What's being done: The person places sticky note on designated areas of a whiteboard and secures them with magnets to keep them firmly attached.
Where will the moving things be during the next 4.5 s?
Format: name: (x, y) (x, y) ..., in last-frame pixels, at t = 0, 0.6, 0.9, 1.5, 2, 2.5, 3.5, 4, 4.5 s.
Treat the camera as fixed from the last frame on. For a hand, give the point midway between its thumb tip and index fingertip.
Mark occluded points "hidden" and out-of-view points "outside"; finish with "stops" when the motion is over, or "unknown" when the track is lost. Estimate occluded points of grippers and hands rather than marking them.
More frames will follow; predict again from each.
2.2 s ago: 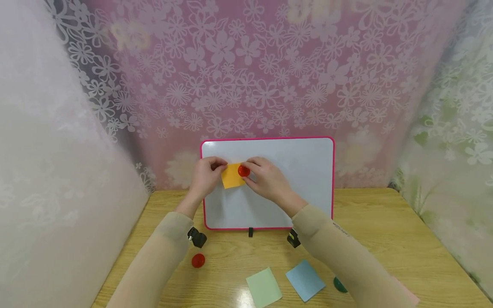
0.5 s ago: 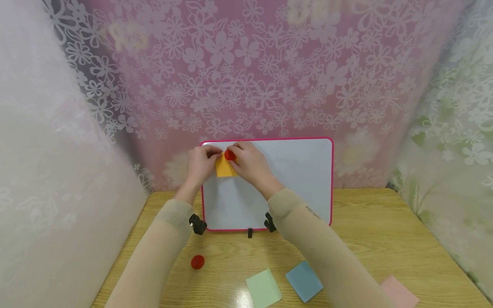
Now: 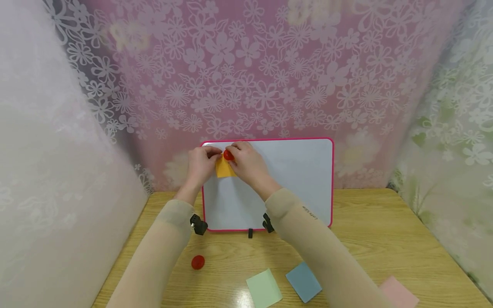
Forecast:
left hand: (227, 153) (227, 153) (226, 152) (225, 151) (225, 152) (224, 153) (223, 160) (224, 166) (228, 185)
right hand: (233, 156) (233, 156) (233, 156) (235, 155) (239, 156) (243, 158) (249, 166) (248, 173) (252, 186)

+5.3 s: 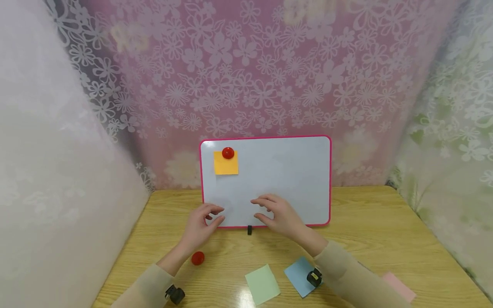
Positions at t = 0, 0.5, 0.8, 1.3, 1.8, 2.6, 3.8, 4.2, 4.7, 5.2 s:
left hand: (230, 214) (225, 226) (223, 233) (220, 241) (216, 248) (211, 252) (208, 255) (208, 256) stops
right hand: (258, 210) (272, 222) (281, 224) (302, 227) (328, 232) (350, 242) (381, 264) (387, 272) (390, 271) (392, 273)

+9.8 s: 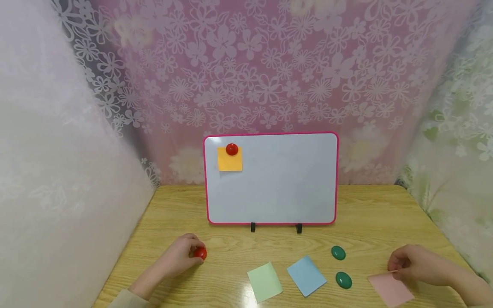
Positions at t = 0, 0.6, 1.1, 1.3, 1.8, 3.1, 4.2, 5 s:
red round magnet: (200, 253) (200, 253) (201, 252) (201, 251) (201, 250) (202, 249) (205, 247) (206, 245)
pink sticky note: (391, 288) (390, 286) (386, 281) (384, 279) (382, 276) (368, 268) (352, 259) (337, 244)
left hand: (210, 254) (210, 253) (211, 252) (211, 251) (210, 250) (211, 248) (214, 247) (216, 244)
right hand: (397, 272) (396, 268) (392, 264) (391, 263) (388, 259) (378, 251) (362, 243) (350, 230)

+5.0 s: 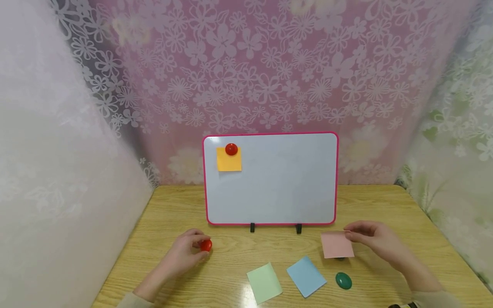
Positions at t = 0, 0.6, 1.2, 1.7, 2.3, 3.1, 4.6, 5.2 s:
red round magnet: (206, 246) (210, 243) (210, 241) (211, 238) (218, 232) (225, 224) (238, 205) (245, 196)
pink sticky note: (337, 245) (328, 234) (319, 227) (312, 222) (302, 215) (293, 206) (281, 193) (275, 185)
left hand: (216, 245) (219, 243) (220, 241) (220, 239) (226, 233) (235, 225) (247, 207) (254, 197)
right hand: (349, 230) (342, 223) (334, 216) (328, 211) (318, 206) (309, 198) (296, 183) (291, 175)

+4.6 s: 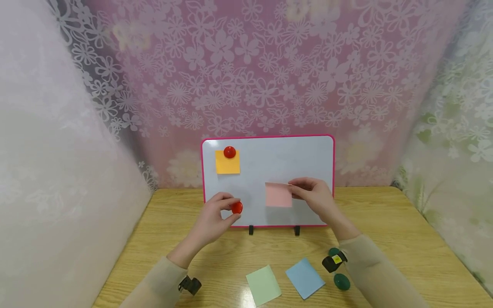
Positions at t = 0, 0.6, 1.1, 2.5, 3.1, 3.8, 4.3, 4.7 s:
red round magnet: (236, 207) (243, 198) (245, 192) (253, 179) (259, 169) (262, 160) (262, 158) (264, 156)
pink sticky note: (279, 195) (273, 187) (272, 181) (269, 177) (269, 173) (269, 167) stops
left hand: (246, 209) (252, 199) (254, 193) (262, 179) (268, 167) (271, 160) (271, 157) (272, 155)
right hand: (294, 185) (288, 177) (288, 172) (285, 168) (282, 164) (283, 157) stops

